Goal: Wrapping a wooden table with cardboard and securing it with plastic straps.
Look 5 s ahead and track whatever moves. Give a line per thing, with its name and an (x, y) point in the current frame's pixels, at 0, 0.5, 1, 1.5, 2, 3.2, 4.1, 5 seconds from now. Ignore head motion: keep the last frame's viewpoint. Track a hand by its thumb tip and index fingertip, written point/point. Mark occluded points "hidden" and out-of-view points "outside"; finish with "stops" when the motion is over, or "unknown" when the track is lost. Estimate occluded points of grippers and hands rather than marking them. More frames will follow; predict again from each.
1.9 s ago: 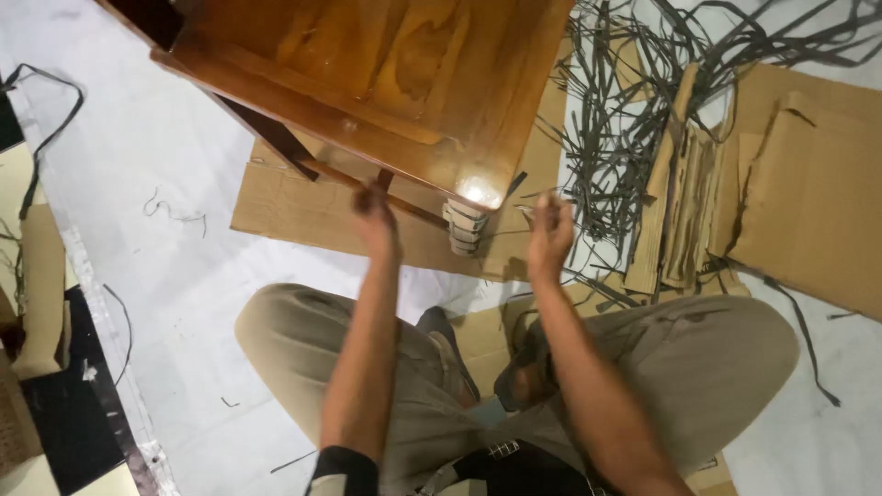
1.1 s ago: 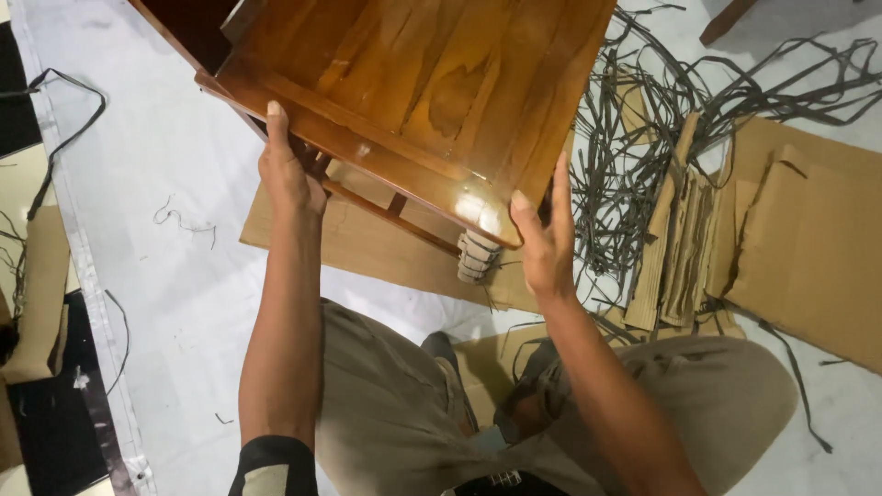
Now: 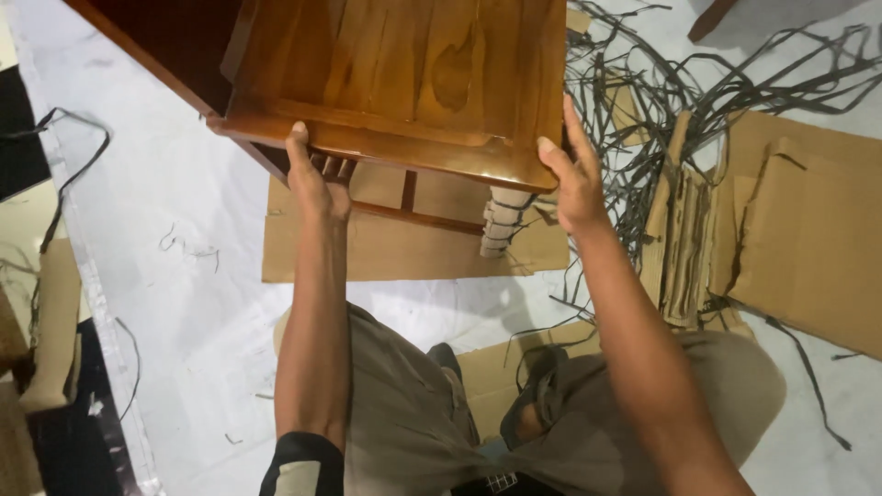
glossy wooden chair: (379, 69) (343, 76) (348, 94) (350, 118) stops
folded cardboard strip: (671, 163) (671, 163) (671, 163) (671, 163) (671, 163) (671, 163) (671, 163) (754, 141)
large flat cardboard sheet: (407, 227) (405, 243) (421, 248) (396, 276) stops
left hand: (299, 122)/(311, 131) (300, 167)/(316, 158) (345, 202)/(351, 201) (457, 210)/(468, 220) (550, 283)/(549, 284) (541, 340)/(540, 334) (540, 338)/(541, 331) (526, 318)/(527, 310)
right hand: (541, 144)/(566, 99) (553, 121)/(549, 74) (589, 122)/(582, 77) (593, 137)/(584, 141) (558, 279)/(563, 274) (615, 304)/(618, 304) (627, 286)/(617, 290) (663, 242)/(663, 254)

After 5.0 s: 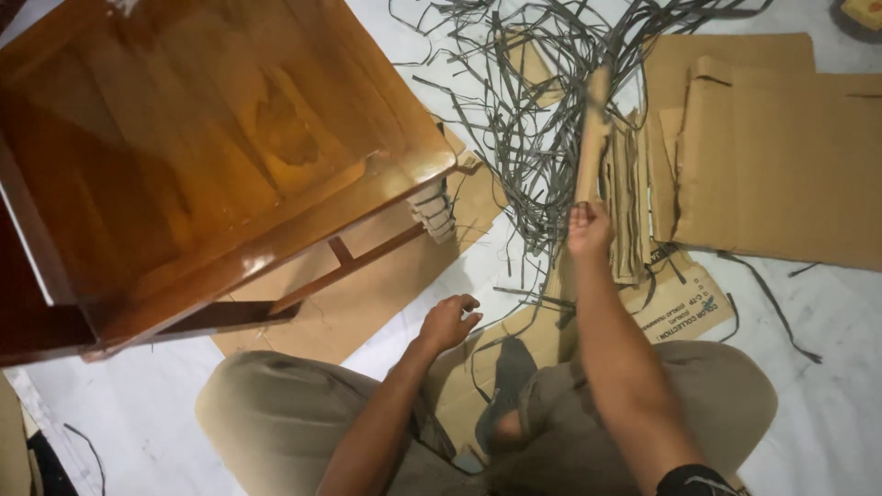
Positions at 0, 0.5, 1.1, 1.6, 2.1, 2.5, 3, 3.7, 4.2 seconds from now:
folded cardboard strip: (593, 141) (561, 166) (445, 282) (340, 306) (316, 295) (322, 283) (319, 280) (333, 276) (338, 284)
left hand: (475, 318)/(475, 308) (465, 307)/(465, 299) (460, 309)/(446, 287) (350, 291)/(346, 294) (332, 281)/(333, 290) (332, 279)/(333, 289) (367, 278)/(359, 272) (393, 285)/(378, 265) (445, 317)/(445, 305)
right hand: (597, 196)/(599, 211) (539, 249)/(544, 248) (504, 282)/(493, 278) (433, 263)/(437, 253) (402, 272)/(388, 257) (397, 273)/(389, 252) (407, 276)/(400, 238) (507, 256)/(507, 245) (523, 260)/(522, 253)

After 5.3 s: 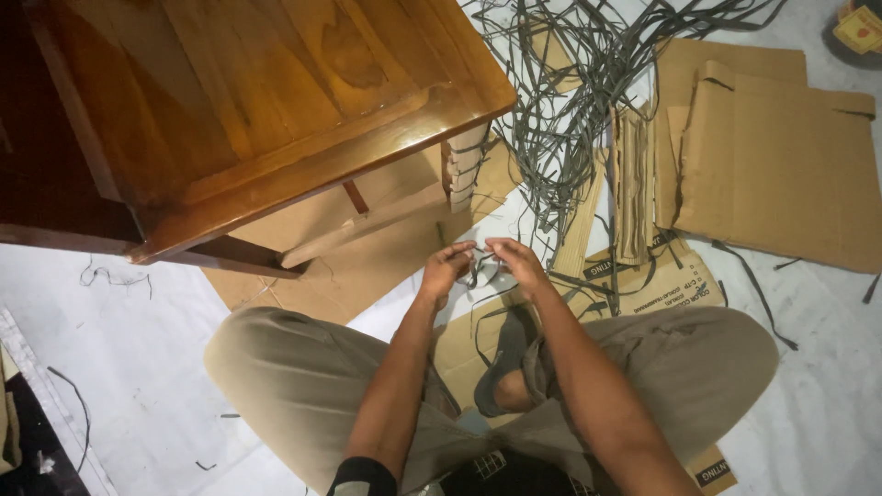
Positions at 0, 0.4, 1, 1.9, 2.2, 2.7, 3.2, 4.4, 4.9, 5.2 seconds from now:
dark plastic strap: (475, 262) (461, 259) (449, 251) (445, 255) (445, 256) (421, 235) (426, 242) (425, 197) (418, 198) (416, 196)
left hand: (471, 255)/(473, 244) (454, 242)/(451, 237) (409, 230)/(410, 235) (418, 212)/(414, 179) (418, 207)/(413, 196) (422, 180)/(403, 182) (425, 189)/(413, 201) stops
right hand: (493, 244)/(487, 240) (475, 248)/(466, 246) (480, 265)/(481, 269) (456, 247)/(454, 249) (447, 234)/(444, 237) (426, 204)/(429, 208) (423, 204)/(427, 207) (424, 201)/(428, 210) (424, 177)/(423, 188) (418, 159)/(418, 165)

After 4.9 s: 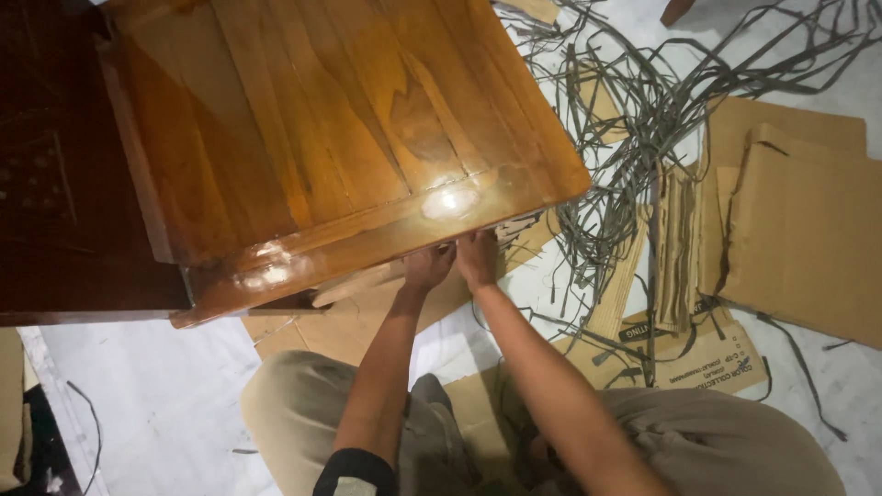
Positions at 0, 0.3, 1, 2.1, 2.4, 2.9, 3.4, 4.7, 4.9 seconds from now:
dark plastic strap: (455, 247) (454, 245) (457, 245) (465, 254) (465, 254) (468, 258) (469, 264) (466, 253) (467, 255)
left hand: (457, 245)/(447, 248) (460, 244)/(445, 252) (463, 247)/(453, 247) (458, 237)/(452, 244) (453, 241)/(445, 239) (469, 246)/(458, 245) (473, 252)/(465, 247) stops
right hand: (465, 230)/(461, 238) (460, 210)/(458, 213) (464, 225)/(460, 212) (467, 262)/(468, 259) (472, 265)/(479, 264) (477, 280)/(478, 270) (474, 284)/(470, 274) (476, 264)/(475, 259) (477, 265)/(473, 259)

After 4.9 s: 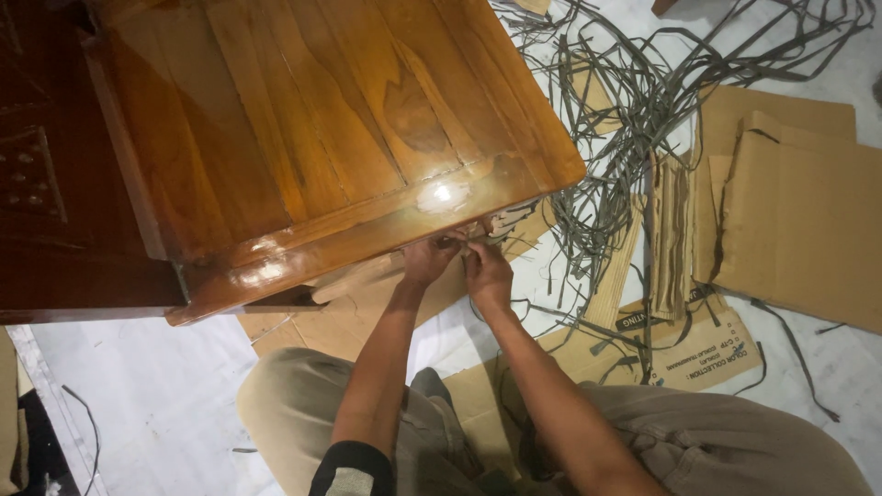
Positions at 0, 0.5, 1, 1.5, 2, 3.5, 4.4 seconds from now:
left hand: (465, 243)/(459, 239) (467, 243)/(456, 239) (462, 236)/(457, 238) (469, 239)/(454, 240) (452, 230)/(451, 236) (464, 244)/(456, 244) (467, 241)/(452, 249)

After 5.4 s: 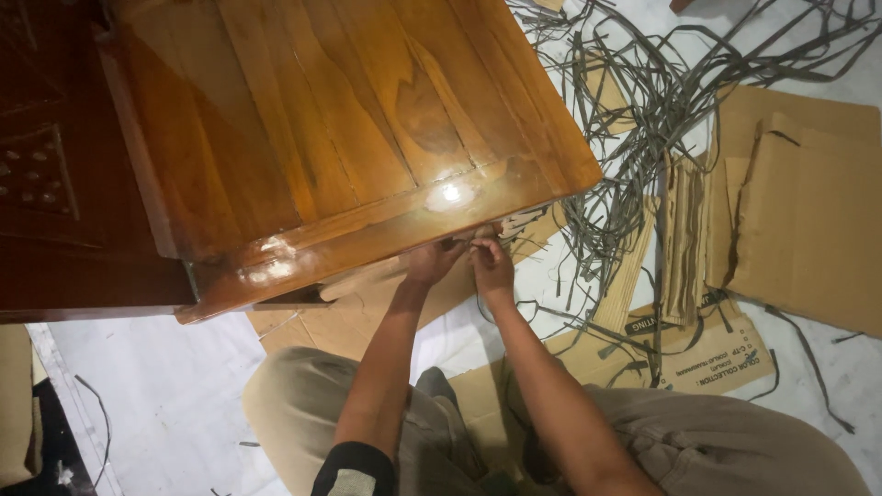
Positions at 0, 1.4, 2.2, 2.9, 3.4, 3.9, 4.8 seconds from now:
dark plastic strap: hidden hidden (502, 302) (472, 301) (466, 301) (452, 312) (431, 303)
left hand: (471, 246)/(455, 252) (469, 244)/(456, 246) (448, 235)/(448, 227) (469, 292)/(467, 291) (472, 304)/(467, 299) (419, 254)/(418, 247) (417, 249)/(406, 261)
right hand: (471, 253)/(471, 246) (476, 256)/(479, 251) (471, 319)/(474, 304) (477, 305)/(481, 293) (474, 315)/(473, 313) (465, 315)/(463, 315) (428, 273)/(425, 264)

